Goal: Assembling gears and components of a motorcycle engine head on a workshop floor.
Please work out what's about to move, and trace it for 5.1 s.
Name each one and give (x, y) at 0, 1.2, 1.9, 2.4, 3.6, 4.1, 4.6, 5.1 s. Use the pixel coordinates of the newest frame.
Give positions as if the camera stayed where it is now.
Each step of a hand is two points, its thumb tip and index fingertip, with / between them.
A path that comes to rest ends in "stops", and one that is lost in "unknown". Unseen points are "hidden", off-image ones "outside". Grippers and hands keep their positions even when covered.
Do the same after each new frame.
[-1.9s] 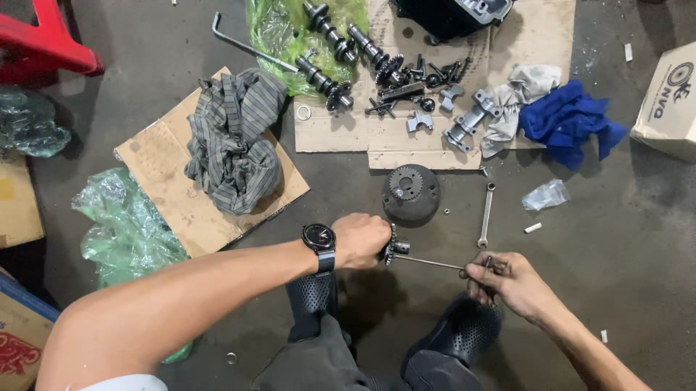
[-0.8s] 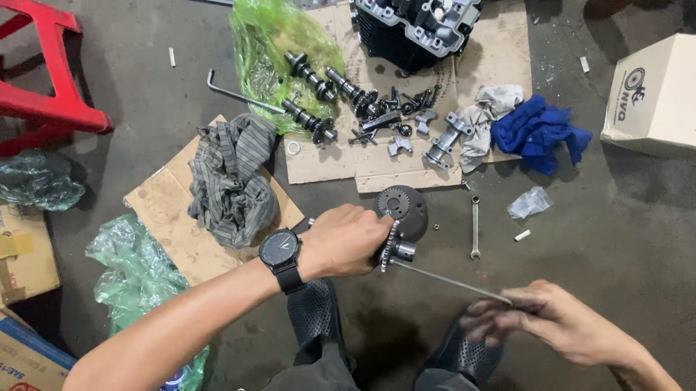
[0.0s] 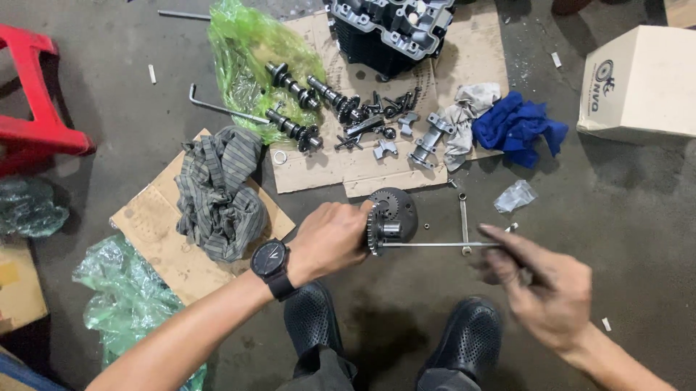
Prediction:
camshaft with toothed sprocket: (364, 228) (356, 227) (385, 221) (384, 220) (385, 212) (389, 205) (414, 254) (375, 212)
long silver hex key: (446, 244) (486, 173) (494, 254) (496, 247) (409, 286) (421, 282) (453, 217) (426, 188)
left hand: (361, 241)/(364, 217) (366, 242)/(370, 222) (400, 227)/(384, 206) (396, 226)/(380, 202) (392, 211)/(379, 195) (403, 217)/(391, 188) (405, 265)/(414, 246) (396, 229)/(398, 214)
right hand: (484, 271)/(479, 233) (500, 192)/(506, 175) (486, 256)/(487, 247) (472, 256)/(469, 246) (408, 285)/(400, 289) (421, 280)/(408, 287) (456, 178)/(449, 180) (447, 180)/(427, 181)

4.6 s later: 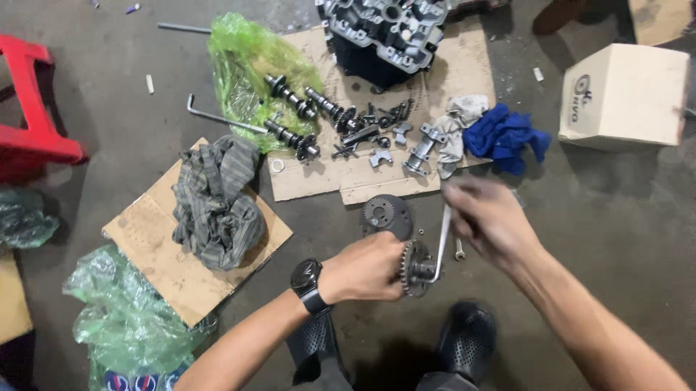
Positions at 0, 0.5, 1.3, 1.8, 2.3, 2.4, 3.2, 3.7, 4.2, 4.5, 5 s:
camshaft with toothed sprocket: (409, 268) (371, 230) (426, 222) (419, 229) (404, 234) (412, 234) (387, 217) (378, 205) (381, 216) (383, 220) (387, 233)
long silver hex key: (445, 230) (418, 203) hidden hidden (409, 199) (400, 185) (441, 208) (436, 197) (433, 207) (439, 217) (386, 210)
left hand: (400, 279)/(409, 260) (390, 244)/(392, 229) (427, 225)/(431, 211) (420, 232)/(420, 219) (409, 250)/(408, 242) (408, 245)/(411, 228) (405, 234)/(403, 217) (391, 219)/(395, 204) (396, 234)/(400, 213) (404, 234)/(403, 219) (393, 247)/(397, 240)
right hand: (446, 194)/(440, 195) (437, 196)/(419, 197) (384, 156)/(389, 157) (376, 184)/(377, 176) (401, 167)/(392, 175) (379, 185)/(377, 182) (472, 194)/(454, 195) (468, 186)/(445, 189) (470, 192)/(442, 196) (477, 203)/(446, 208) (395, 219)/(395, 201)

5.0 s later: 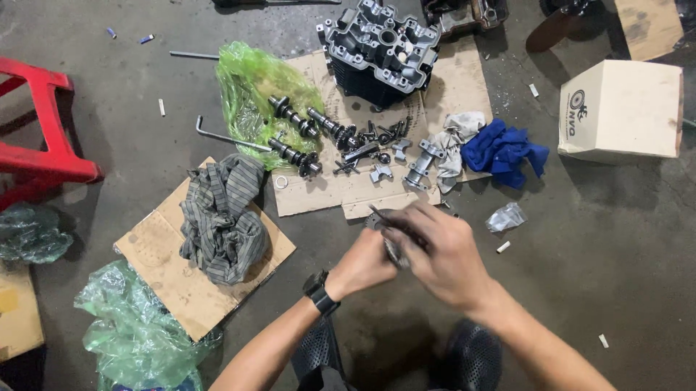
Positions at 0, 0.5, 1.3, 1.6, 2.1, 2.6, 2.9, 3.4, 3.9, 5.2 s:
camshaft with toothed sprocket: (390, 244) (372, 226) (336, 182) stops
long silver hex key: (389, 222) (451, 226) (447, 223) (443, 223) (438, 231) (421, 279) (416, 280) (427, 288) (422, 287) (414, 278)
small socket-head bolt: hidden (413, 266) (411, 255) (408, 256) (414, 271) (408, 276) (405, 275) (418, 271) (426, 270) (407, 273)
left hand: (397, 259)/(400, 251) (379, 236)/(382, 216) (350, 197)/(350, 191) (404, 263)/(410, 244) (407, 274)/(416, 260) (406, 282)/(410, 278) (401, 278)/(403, 271) (411, 274)/(418, 261) (419, 274)/(422, 264) (404, 274)/(409, 275)
right hand: (398, 230)/(397, 214) (462, 214)/(451, 213) (454, 213)/(444, 212) (452, 212)/(442, 210) (447, 214)/(438, 217) (419, 283)/(417, 277) (419, 284)/(411, 283) (428, 274)/(421, 279) (422, 281)/(410, 285) (417, 284)/(418, 272)

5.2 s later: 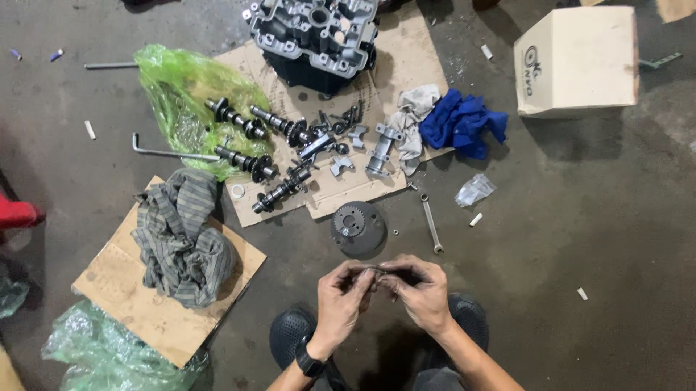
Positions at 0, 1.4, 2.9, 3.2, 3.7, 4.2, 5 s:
long silver hex key: (381, 273) (355, 290) (380, 283) (384, 272) (397, 272) (397, 265) (378, 221)
silver combination wrench: (431, 223) (441, 229) (444, 232) (436, 249) stops
small socket-head bolt: (373, 269) (378, 257) (397, 249) (386, 245) (377, 253) (375, 249) (361, 215)
left hand: (369, 271)/(375, 270) (360, 260)/(369, 255) (381, 249)/(381, 250) (377, 251)/(375, 248) (366, 248)/(372, 238) (367, 247)/(368, 238) (345, 216)/(353, 214)
right hand: (385, 279)/(384, 266) (431, 251)/(451, 241) (448, 248)/(452, 231) (381, 281)/(385, 268) (390, 271)/(387, 263) (388, 262)/(385, 247) (372, 220)/(371, 211)

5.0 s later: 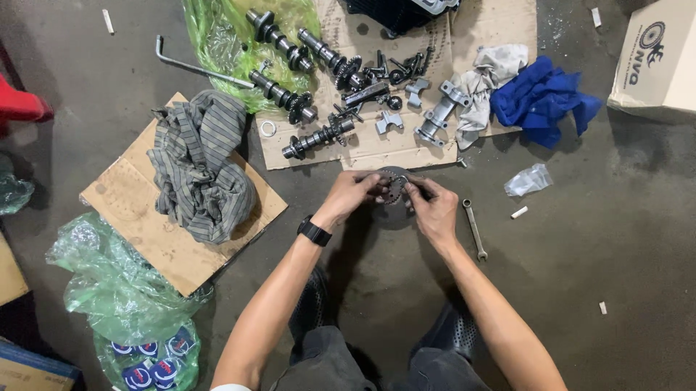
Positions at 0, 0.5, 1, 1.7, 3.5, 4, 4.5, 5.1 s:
dark metal disc with gear attached: (394, 198) (394, 198) (395, 201) (476, 252) (471, 268) (476, 275) (469, 262) (471, 265)
left hand: (377, 177)/(385, 176) (376, 177)/(384, 173) (375, 193)/(371, 187) (434, 315)/(454, 298) (458, 333)/(455, 324) (461, 337)/(455, 329) (460, 336)/(454, 326) (454, 332)/(467, 327)
right hand: (408, 186)/(408, 176) (406, 189)/(406, 178) (403, 194)/(401, 182) (473, 271)/(498, 262) unknown

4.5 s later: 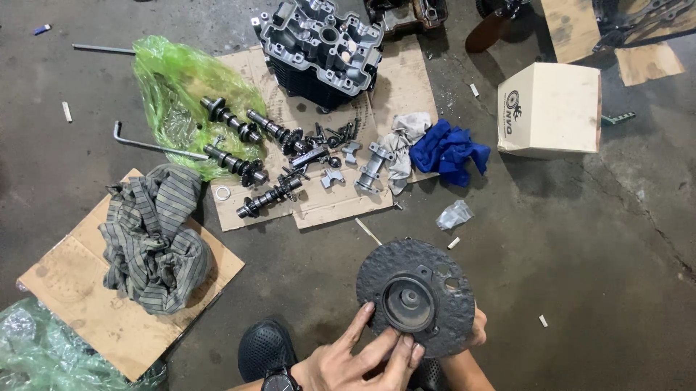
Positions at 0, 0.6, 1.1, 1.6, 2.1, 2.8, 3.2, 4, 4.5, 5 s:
long silver hex key: hidden hidden hidden hidden hidden (411, 288) (396, 279) (388, 275) (385, 275) (386, 289)
dark metal disc with gear attached: (415, 299) (413, 296) (411, 295) (410, 293) (407, 292) (381, 277) (367, 281) (344, 266) stops
small socket-head bolt: hidden hidden hidden hidden hidden (385, 270) (378, 268) (363, 262) stops
left hand: (414, 360)/(407, 349) (408, 356)/(417, 348) (407, 353)/(416, 346) (410, 353)/(414, 348) (408, 347)/(416, 342) (364, 303)/(362, 284) (343, 286)/(345, 276) (318, 263)/(320, 257) (329, 249)/(329, 239) (338, 245)/(335, 242)
right hand: (435, 388)/(436, 382) (423, 311)/(430, 302) (421, 309)/(427, 301) (416, 309)/(427, 298) (413, 309)/(426, 298) (413, 282)/(407, 268) (382, 277)/(382, 265) (379, 272)/(378, 264) (375, 276)/(374, 267) (381, 272)/(380, 269)

